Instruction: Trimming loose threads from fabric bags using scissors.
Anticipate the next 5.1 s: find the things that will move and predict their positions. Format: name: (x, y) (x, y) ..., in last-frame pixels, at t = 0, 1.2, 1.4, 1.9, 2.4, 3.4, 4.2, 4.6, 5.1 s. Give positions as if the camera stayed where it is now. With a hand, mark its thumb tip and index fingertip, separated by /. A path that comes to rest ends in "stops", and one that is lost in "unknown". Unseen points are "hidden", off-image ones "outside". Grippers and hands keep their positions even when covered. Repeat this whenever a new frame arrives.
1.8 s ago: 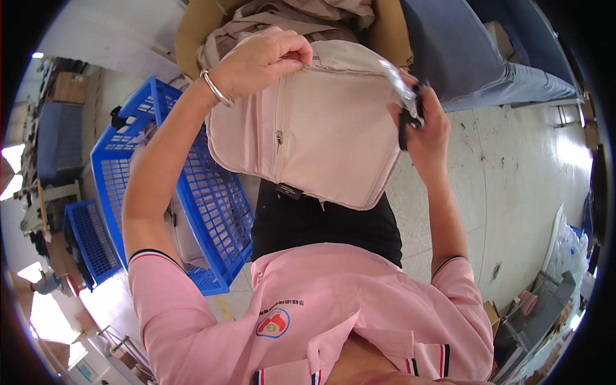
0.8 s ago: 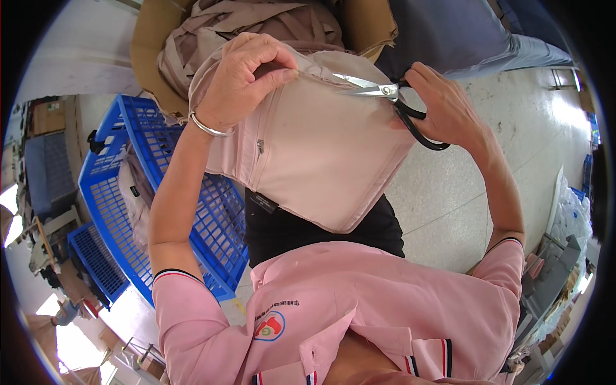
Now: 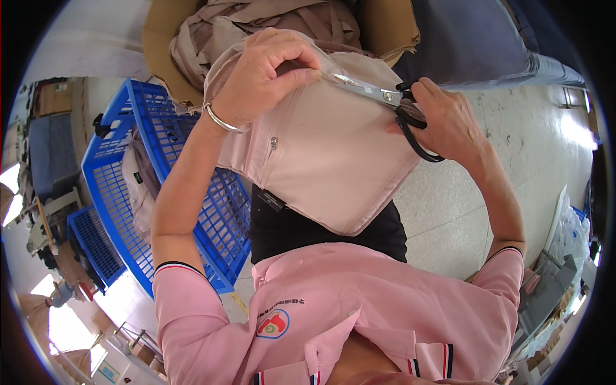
black-handled scissors: (393, 98) (403, 89) (376, 78) (361, 76) (436, 80) (383, 138) (411, 138) (439, 146) (400, 138)
beige fabric backpack: (316, 140) (313, 132) (305, 131) (301, 133) (149, 152) (131, 162) stops
beige fabric backpack: (265, 19) (265, 19) (265, 19) (265, 19) (265, 19) (265, 19) (249, 54) (291, 93) (288, 102)
left hand: (313, 75)/(307, 71) (226, 105)/(232, 102) (214, 116)/(225, 115) (208, 124)/(221, 123) (91, 246)/(91, 225) (227, 31)/(211, 20) (157, 114)/(132, 68) (289, 229)/(286, 210) (366, 71)/(376, 64)
right hand: (397, 121)/(420, 104) (392, 108)/(419, 94) (374, 107)/(403, 82) (358, 109)/(390, 83) (418, 97)/(426, 87) (366, 151)/(390, 148) (398, 138)/(396, 146) (426, 144)/(414, 149) (380, 146)/(397, 150)

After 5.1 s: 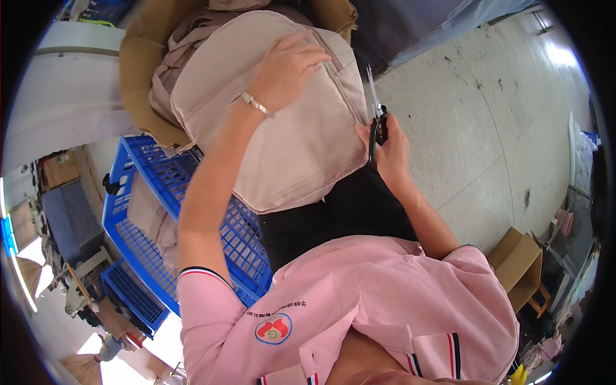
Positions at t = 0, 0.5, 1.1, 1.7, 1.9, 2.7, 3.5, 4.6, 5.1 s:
black-handled scissors: (376, 116) (365, 119) (360, 115) (379, 118) (368, 136) (399, 103) (343, 108) (350, 103) (387, 91)
beige fabric backpack: (274, 116) (282, 112) (279, 114) (277, 115) (273, 119) (273, 176) (265, 169) (250, 186) (161, 210)
left hand: (315, 64)/(323, 54) (323, 65)/(319, 62) (324, 68)/(321, 63) (233, 181)/(227, 177) (215, 176)/(216, 173) (230, 111)/(226, 109) (217, 90)/(214, 90) (221, 129)/(211, 90) (120, 241)/(115, 236)
right hand: (358, 130)/(378, 129) (352, 142)/(377, 131) (350, 136)/(372, 134) (364, 133)/(379, 137) (359, 149)/(372, 152) (377, 123)/(378, 119) (348, 140)/(374, 108) (342, 138)/(373, 117) (372, 107)/(383, 108)

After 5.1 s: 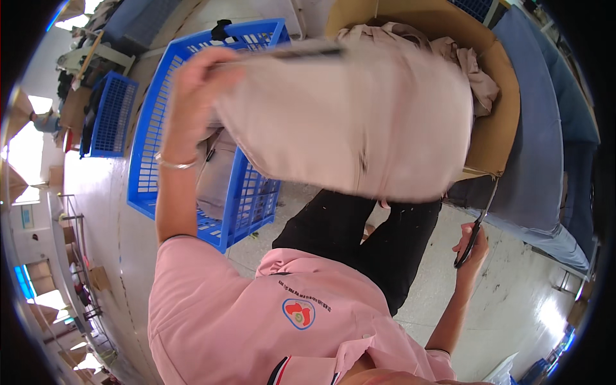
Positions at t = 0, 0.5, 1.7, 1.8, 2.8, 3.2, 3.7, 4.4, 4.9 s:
black-handled scissors: (477, 226) (439, 226) (432, 224) (434, 225) (437, 238) (442, 224) (441, 218) (436, 243) (478, 236)
beige fabric backpack: (346, 120) (202, 74) hidden hidden (228, 84) stops
beige fabric backpack: (385, 37) (385, 37) (458, 89) (466, 89) (409, 175) (394, 171) (395, 167) (402, 145) (421, 207)
left hand: (239, 72)/(238, 62) (138, 86)/(133, 85) (411, 44)/(412, 30) (418, 40)/(418, 23) (341, 160)/(338, 146) (341, 164)/(339, 152) (342, 166)/(338, 154) (284, 139)/(288, 126) (417, 125)/(418, 118)
right hand: (464, 225)/(464, 231) (425, 229)/(430, 241) (418, 224)/(430, 233) (419, 225)/(429, 235) (421, 239)/(423, 249) (423, 230)/(435, 242) (424, 227)/(434, 239) (426, 244)/(419, 244) (469, 234)/(465, 229)

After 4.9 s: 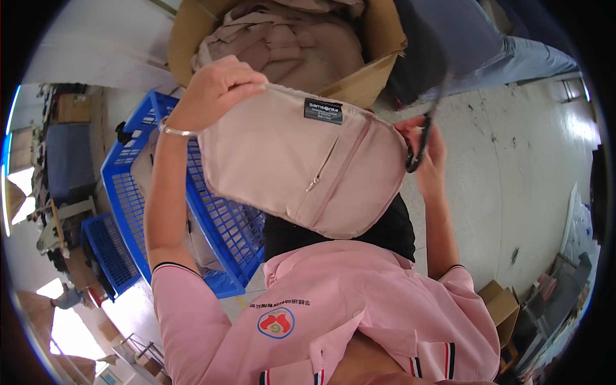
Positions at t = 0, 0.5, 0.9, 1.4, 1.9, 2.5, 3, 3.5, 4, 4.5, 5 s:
black-handled scissors: (427, 121) (376, 107) (362, 106) (382, 104) (395, 100) (385, 132) (390, 137) (381, 139) (390, 135) (412, 142) (401, 126)
beige fabric backpack: (303, 159) (311, 159) (313, 160) (308, 149) (307, 139) (110, 205) (150, 191) stops
beige fabric backpack: (284, 48) (284, 48) (284, 48) (284, 48) (284, 48) (284, 48) (284, 48) (251, 48) (175, 74) (315, 130) (326, 127)
left hand: (257, 93)/(256, 85) (279, 76)/(279, 74) (276, 78)/(279, 74) (244, 178)/(241, 172) (250, 180)/(250, 166) (112, 243)/(115, 231) (210, 80)/(212, 65) (214, 92)/(216, 81) (101, 135)/(110, 110) (264, 216)/(267, 205) (266, 172)/(269, 165)
right hand: (415, 128)/(410, 126) (377, 128)/(397, 108) (364, 128)/(383, 113) (377, 123)/(397, 118) (385, 116)/(393, 114) (377, 147)/(386, 144) (376, 154)/(394, 150) (370, 152)/(388, 149) (375, 147)/(380, 149) (395, 150)/(394, 149) (380, 140)/(396, 146)

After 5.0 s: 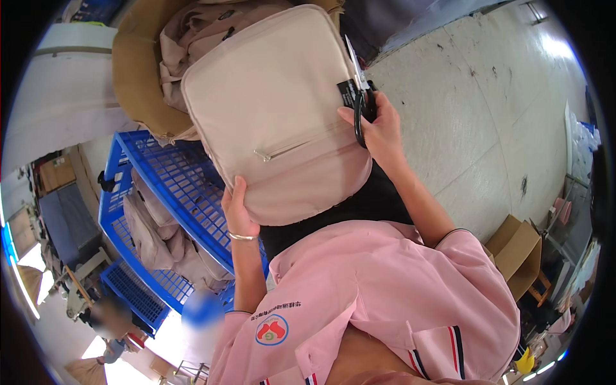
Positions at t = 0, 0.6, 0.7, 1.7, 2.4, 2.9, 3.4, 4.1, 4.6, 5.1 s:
black-handled scissors: (362, 87) (373, 132) (371, 127) (375, 129) (416, 100) (363, 61) (315, 51) (299, 54) (314, 63) (321, 61)
beige fabric backpack: (277, 116) (287, 111) (288, 112) (309, 108) (177, 215) (238, 110) (227, 95) (224, 86) (223, 91) (232, 99)
left hand: (240, 178)/(242, 169) (240, 183)/(245, 170) (240, 183)/(245, 171) (246, 202)/(244, 191) (113, 198)/(113, 182) (173, 62)/(180, 53) (171, 72)/(179, 61) (175, 73)/(184, 61) (186, 70)/(198, 57) (195, 63)/(207, 52)
right hand: (343, 109)/(364, 109) (362, 154)/(383, 150) (359, 151)/(382, 147) (366, 135)/(367, 155) (412, 105)/(397, 117) (356, 88)/(381, 65) (325, 79)/(342, 43) (315, 75)/(327, 46) (320, 90)/(342, 64) (320, 88)/(347, 65)

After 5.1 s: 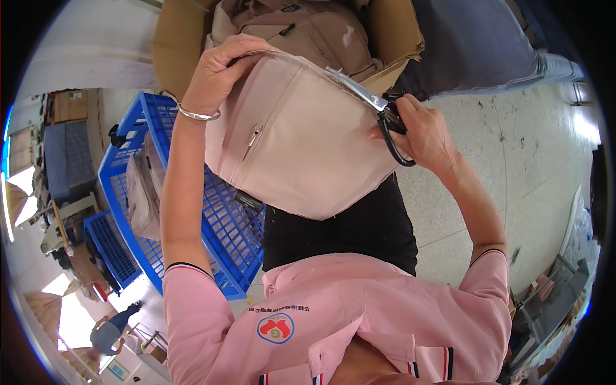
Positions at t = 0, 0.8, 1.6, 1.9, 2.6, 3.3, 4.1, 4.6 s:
black-handled scissors: (382, 106) (417, 139) (407, 155) (434, 168) (481, 189) (426, 163) (417, 158) (416, 158)
beige fabric backpack: (300, 137) (271, 165) (149, 260) (178, 265) stops
beige fabric backpack: (303, 37) (303, 37) (303, 37) (303, 37) (303, 37) (303, 37) (269, 30) (245, 128)
left hand: (254, 61)/(272, 53) (263, 184)/(262, 178) (144, 298)/(148, 293) (208, 237)/(201, 228) (397, 191)/(396, 160) (262, 56)/(254, 47) (228, 37)/(221, 32) (218, 206)/(211, 194)
right hand: (373, 133)/(405, 118) (397, 151)/(409, 160) (392, 170)/(402, 170) (413, 176)/(422, 182) (464, 185)/(465, 189) (414, 171)/(424, 174) (408, 170)/(419, 170) (399, 171)/(409, 174)

